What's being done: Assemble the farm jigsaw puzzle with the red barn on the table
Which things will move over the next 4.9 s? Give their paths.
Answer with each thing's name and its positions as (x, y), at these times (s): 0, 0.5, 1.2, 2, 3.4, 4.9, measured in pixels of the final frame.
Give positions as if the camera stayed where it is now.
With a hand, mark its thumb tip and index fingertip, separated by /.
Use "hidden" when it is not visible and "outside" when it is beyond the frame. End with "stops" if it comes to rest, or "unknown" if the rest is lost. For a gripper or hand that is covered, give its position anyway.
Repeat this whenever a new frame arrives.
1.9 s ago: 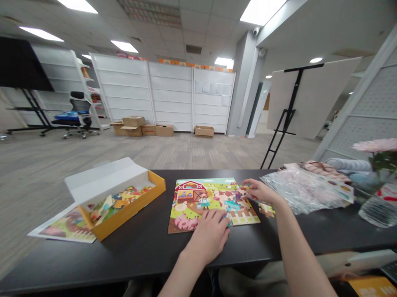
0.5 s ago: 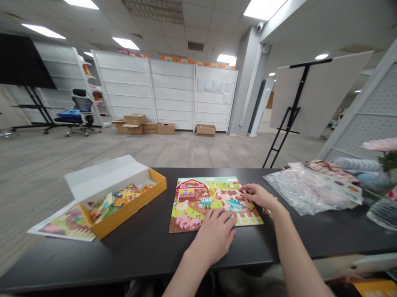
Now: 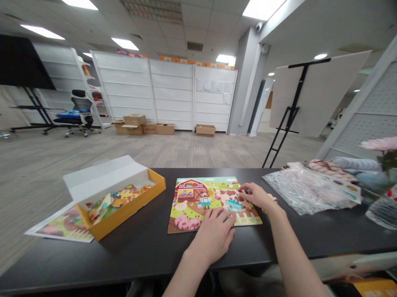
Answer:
left hand: (235, 230)/(238, 222) (234, 230)/(243, 216) (234, 229)/(240, 220) stops

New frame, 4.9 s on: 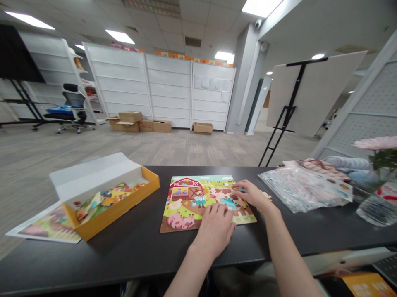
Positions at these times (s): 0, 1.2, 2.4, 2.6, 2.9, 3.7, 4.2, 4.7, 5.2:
left hand: (235, 223)/(233, 218) (233, 222)/(232, 218) (247, 221)/(244, 213) (247, 221)/(244, 212) (248, 221)/(245, 212) (247, 221)/(245, 211) (246, 221)/(245, 211) (243, 212)/(243, 201) (208, 197)/(209, 189)
right hand: (234, 192)/(232, 189) (238, 194)/(236, 190) (238, 194)/(235, 191) (238, 194)/(235, 191) (238, 192)/(235, 191) (236, 194)/(234, 193) (274, 184)/(271, 185) (266, 199)/(267, 199) (264, 213)/(269, 212)

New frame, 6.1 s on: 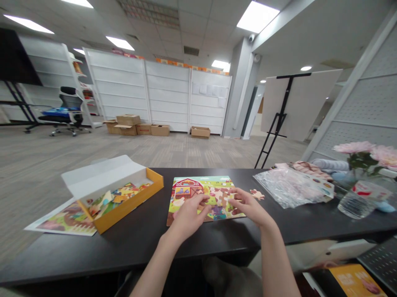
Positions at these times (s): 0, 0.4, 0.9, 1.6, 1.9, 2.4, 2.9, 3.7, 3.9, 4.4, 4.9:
yellow-green puzzle piece: (228, 199) (209, 199) (207, 208) hidden hidden hidden hidden hidden hidden hidden hidden
cow-patterned puzzle piece: (257, 195) (257, 195) (257, 195) (257, 195) (257, 195) (257, 194) (254, 197) (247, 194) (244, 193) (215, 198) (219, 201)
left hand: (210, 206)/(211, 200) (208, 207)/(208, 197) (209, 210)/(210, 207) (216, 219)/(218, 215) (219, 219)/(217, 215) (220, 217)/(225, 211) (220, 218)/(225, 211) (218, 219)/(223, 213) (218, 214)/(222, 208) (212, 200)/(210, 195) (214, 203)/(212, 195)
right hand: (228, 200)/(227, 195) (214, 204)/(214, 202) (224, 205)/(225, 203) (234, 191)/(234, 180) (232, 201)/(230, 200) (263, 193)/(260, 193) (252, 198)/(255, 196) unknown

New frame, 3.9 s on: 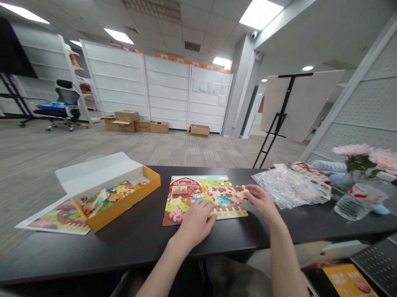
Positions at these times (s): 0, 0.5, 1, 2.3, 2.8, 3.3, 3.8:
cow-patterned puzzle piece: (242, 193) (212, 197) (216, 200) (226, 199) (223, 201) stops
left hand: (215, 214)/(219, 208) (209, 200)/(207, 195) (211, 203)/(210, 194) (211, 213)/(213, 214) (211, 213)/(213, 215) (211, 214)/(213, 215) (210, 218)/(210, 218)
right hand: (244, 191)/(245, 189) (225, 189)/(220, 184) (224, 200)/(221, 190) (230, 201)/(230, 198) (226, 201)/(223, 200) (226, 201)/(223, 201) (230, 202)/(229, 202)

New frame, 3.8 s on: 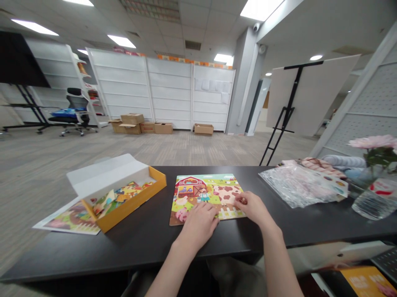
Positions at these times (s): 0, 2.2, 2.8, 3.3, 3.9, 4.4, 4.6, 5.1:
yellow puzzle box with white lid: (119, 194) (119, 181) (175, 179) (187, 174) (180, 172) (177, 171) (174, 172) (170, 176)
left hand: (217, 218)/(218, 218) (86, 180)/(86, 192) (146, 181)/(147, 191) (161, 165)/(159, 179) (153, 171)/(154, 183) (150, 175)/(152, 184) (145, 177)/(147, 189) (141, 180)/(144, 192)
right hand: (237, 201)/(236, 201) (189, 182)/(187, 186) (177, 196)/(184, 182) (185, 186)/(189, 176) (180, 190)/(176, 181) (180, 180)/(182, 176) (181, 175)/(186, 175) (172, 193)/(176, 187)

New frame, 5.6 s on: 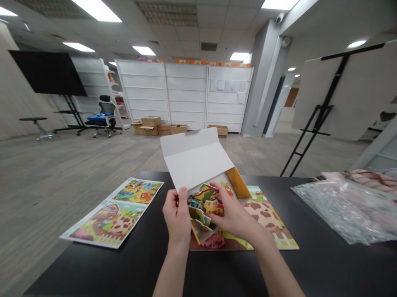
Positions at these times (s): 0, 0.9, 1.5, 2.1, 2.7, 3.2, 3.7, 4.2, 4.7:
yellow puzzle box with white lid: (203, 183) (213, 184) (204, 185) (200, 183) (179, 179) (195, 185) (215, 194) (213, 194) (211, 195)
handful of colorful puzzle pieces: hidden (229, 207) (212, 213) (211, 210) (267, 209) (280, 220) stops
bunch of yellow and green puzzle pieces: hidden hidden hidden hidden (200, 195) (210, 205) (218, 218) (216, 222) (216, 222)
left hand: (184, 188)/(185, 198) (194, 188)/(192, 200) (183, 191)/(184, 201) (180, 191)/(181, 200) (155, 189)/(156, 197) (169, 190)/(168, 202) (190, 192)/(187, 205) (185, 193)/(184, 204) (186, 194)/(184, 207)
right hand: (209, 215)/(209, 182) (219, 210)/(218, 195) (211, 223)/(209, 216) (208, 212)/(207, 197) (258, 196)/(261, 191) (265, 193)/(265, 188) (230, 221)/(217, 203) (223, 227)/(216, 210) (222, 230)/(215, 215)

